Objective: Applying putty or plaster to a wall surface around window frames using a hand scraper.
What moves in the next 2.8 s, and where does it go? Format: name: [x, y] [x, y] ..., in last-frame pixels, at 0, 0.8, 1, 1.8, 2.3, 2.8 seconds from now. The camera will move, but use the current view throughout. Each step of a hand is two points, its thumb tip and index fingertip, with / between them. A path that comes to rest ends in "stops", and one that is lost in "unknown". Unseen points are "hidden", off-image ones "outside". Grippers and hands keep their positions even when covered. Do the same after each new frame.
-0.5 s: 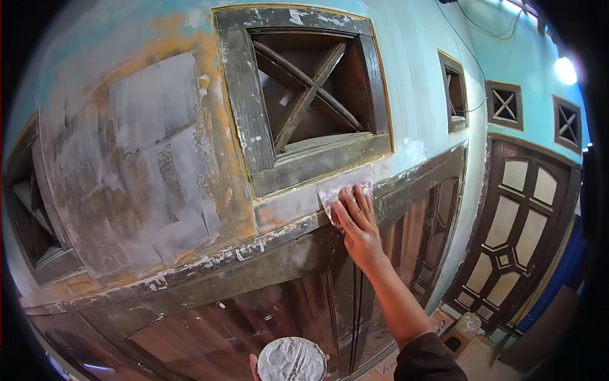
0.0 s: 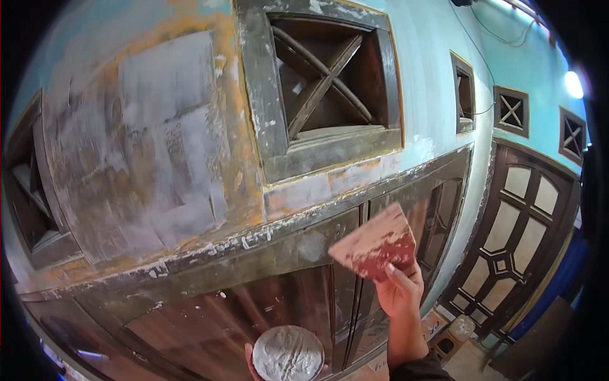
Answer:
red rectangular hand scraper: [377, 246] [337, 308] [337, 310] [347, 310] [341, 319] [337, 327]
round tub of white putty: [287, 354] [298, 357] [298, 357] [282, 366] [292, 362] [295, 363]
left hand: [246, 343]/[278, 332] [254, 343]/[298, 332] [250, 343]/[292, 331] [245, 347]/[289, 337] [254, 340]/[296, 334] [258, 342]/[295, 336]
right hand: [390, 268]/[390, 242] [353, 316]/[348, 307] [350, 319]/[344, 308] [361, 325]/[352, 315] [351, 332]/[349, 320] [346, 339]/[344, 327]

